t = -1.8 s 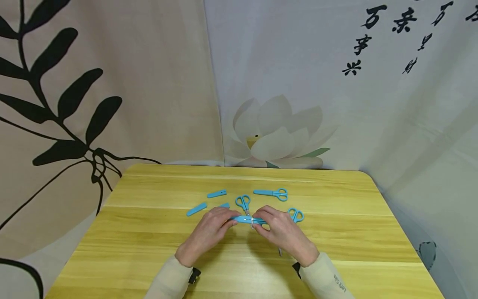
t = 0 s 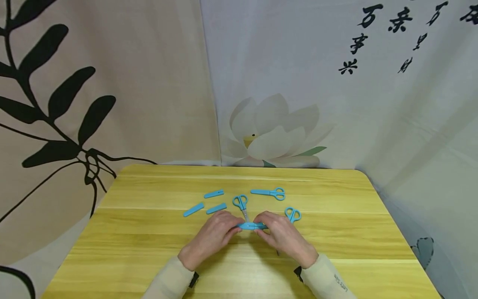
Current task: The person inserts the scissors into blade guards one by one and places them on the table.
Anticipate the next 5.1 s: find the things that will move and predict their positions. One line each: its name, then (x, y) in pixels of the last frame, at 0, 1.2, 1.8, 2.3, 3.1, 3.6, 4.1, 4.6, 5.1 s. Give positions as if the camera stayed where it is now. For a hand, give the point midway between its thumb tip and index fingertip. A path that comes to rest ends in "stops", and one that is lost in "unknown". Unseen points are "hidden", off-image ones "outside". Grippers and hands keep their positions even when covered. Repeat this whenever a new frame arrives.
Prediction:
blue-handled scissors: (257, 226) (267, 205) stops
blue blade guard: (246, 226) (255, 205) stops
left hand: (240, 227) (205, 217) (199, 219) (201, 220) (211, 211) (220, 211) (218, 215) stops
right hand: (249, 228) (262, 206) (262, 207) (280, 204) (283, 220) (285, 221) (282, 220) (284, 221) (286, 222)

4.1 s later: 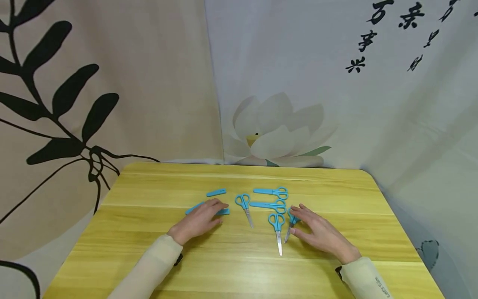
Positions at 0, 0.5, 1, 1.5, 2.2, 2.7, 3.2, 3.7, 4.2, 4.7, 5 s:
blue-handled scissors: (291, 224) (291, 224) (292, 226) (294, 229) (299, 229) (301, 231) (299, 230) (292, 225) (284, 224) (280, 225) (276, 223)
blue blade guard: (223, 212) (221, 216) (221, 216) (221, 216) (220, 217) (220, 217) (222, 219) (224, 219) (227, 219) stops
left hand: (221, 214) (221, 217) (221, 217) (221, 217) (218, 218) (219, 218) (219, 221) (221, 219) (225, 219) stops
right hand: (286, 220) (288, 221) (289, 222) (290, 225) (293, 230) (297, 231) (295, 230) (287, 227) (279, 225) (276, 225) (271, 224)

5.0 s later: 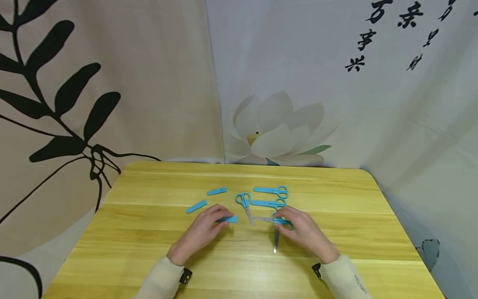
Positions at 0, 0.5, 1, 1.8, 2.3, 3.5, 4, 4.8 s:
blue-handled scissors: (275, 221) (267, 222) (261, 222) (258, 219) stops
blue blade guard: (230, 219) (232, 219) (232, 221) (233, 219) (235, 219) (238, 218) stops
left hand: (227, 220) (230, 220) (230, 221) (231, 220) (233, 220) (236, 220) stops
right hand: (270, 222) (262, 222) (257, 223) (252, 221) stops

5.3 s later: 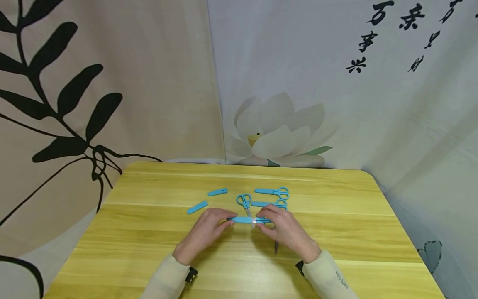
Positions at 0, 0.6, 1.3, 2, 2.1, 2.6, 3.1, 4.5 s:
blue-handled scissors: (257, 221) (257, 221) (258, 222) (259, 222) (258, 222) (257, 221) (257, 222) (309, 206)
blue blade guard: (241, 219) (241, 220) (242, 220) (244, 219) (244, 219) (242, 219) (244, 220) (296, 205)
right hand: (252, 222) (252, 222) (251, 222) (252, 221) (252, 221) (249, 221) (250, 222) (301, 207)

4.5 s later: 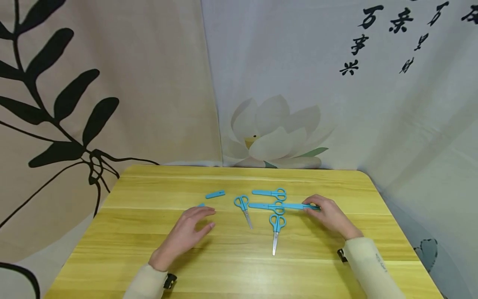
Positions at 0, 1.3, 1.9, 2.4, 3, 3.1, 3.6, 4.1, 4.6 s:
left hand: (212, 218) (209, 220) (204, 214) stops
right hand: (298, 208) (303, 198) (297, 208) (279, 226) (279, 238) (280, 238) (271, 234) (271, 235) (273, 229)

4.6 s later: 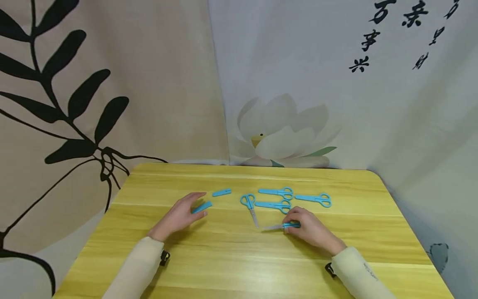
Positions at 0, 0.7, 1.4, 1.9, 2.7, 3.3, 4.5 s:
blue-handled scissors: (283, 226) (285, 228) (287, 227) (281, 220) (271, 216) (269, 217) (266, 218)
blue blade guard: (202, 208) (203, 205) (206, 204) (219, 205) (235, 214) (235, 216) (244, 216)
left hand: (202, 203) (203, 207) (205, 206) (219, 208) (234, 216) (234, 217) (243, 218)
right hand: (279, 228) (281, 230) (282, 228) (277, 222) (267, 218) (265, 220) (262, 219)

